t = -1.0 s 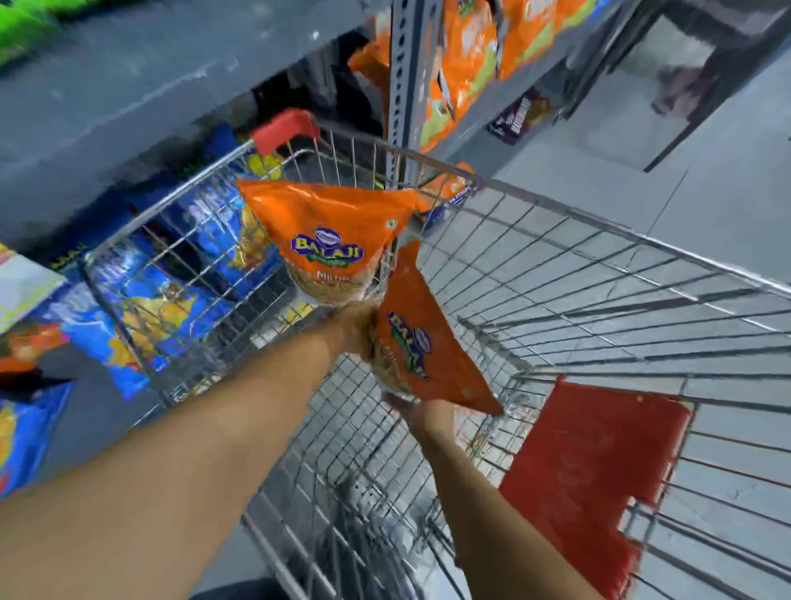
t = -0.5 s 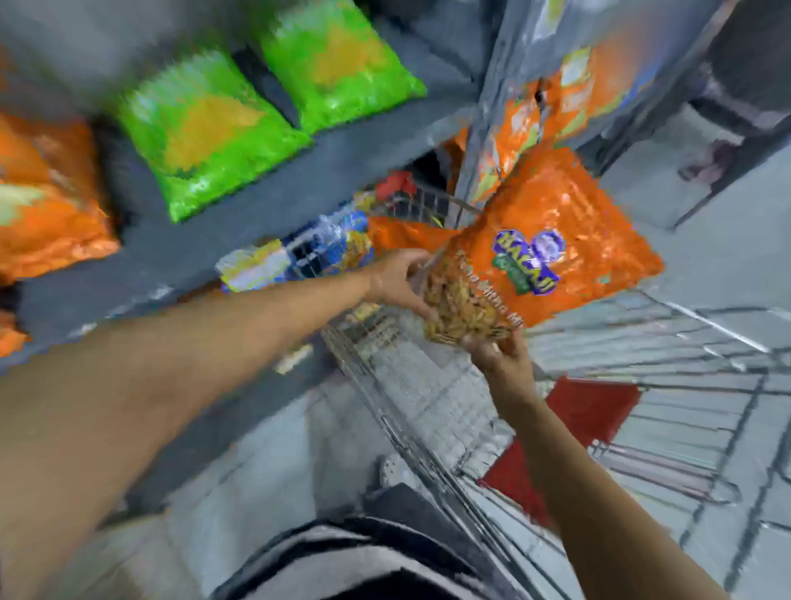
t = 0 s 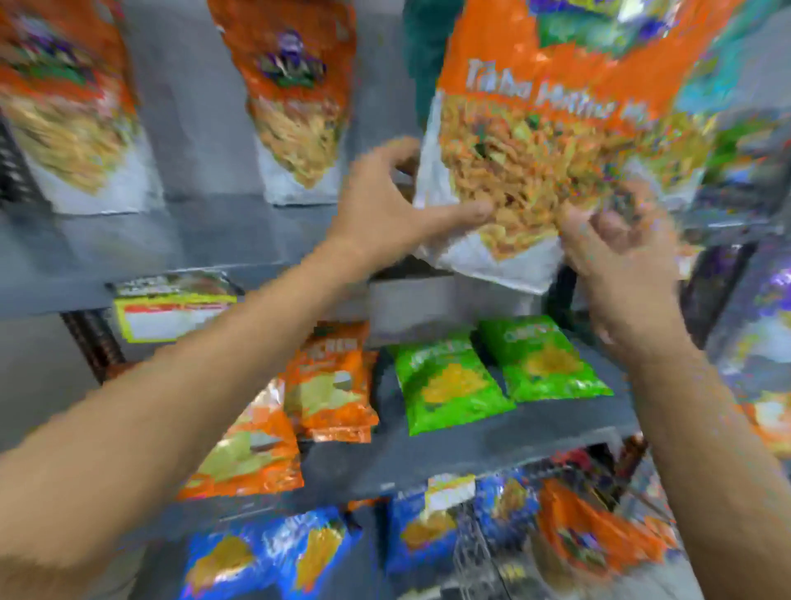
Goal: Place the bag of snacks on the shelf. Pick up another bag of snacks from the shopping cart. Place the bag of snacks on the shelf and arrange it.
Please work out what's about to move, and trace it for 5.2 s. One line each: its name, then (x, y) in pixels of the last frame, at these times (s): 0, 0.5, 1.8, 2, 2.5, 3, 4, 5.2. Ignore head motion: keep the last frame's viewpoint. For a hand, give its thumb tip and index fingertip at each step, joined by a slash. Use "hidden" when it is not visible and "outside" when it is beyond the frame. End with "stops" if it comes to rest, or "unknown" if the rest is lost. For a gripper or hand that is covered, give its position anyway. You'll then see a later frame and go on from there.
orange Balaji Tikha Mitha Mix bag: (556, 105) (337, 90) hidden hidden hidden hidden (317, 79) (322, 81)
orange Balaji Tikha Mitha Mix bag: (587, 541) (587, 541) (581, 540) (586, 543) (569, 433) (231, 39) (67, 76) outside
left hand: (488, 206)/(436, 186) (337, 183)/(300, 164) (555, 540)/(558, 535) (563, 585)/(546, 541) (551, 542)/(522, 498) (179, 188)/(184, 172) (75, 174)/(41, 141) (327, 194)/(276, 169)
right hand: (562, 217)/(583, 190) (375, 171)/(382, 160) (567, 583)/(581, 562) (570, 589)/(585, 567) (582, 548)/(594, 497) (260, 194)/(292, 168) (143, 173)/(154, 157) (361, 175)/(376, 178)

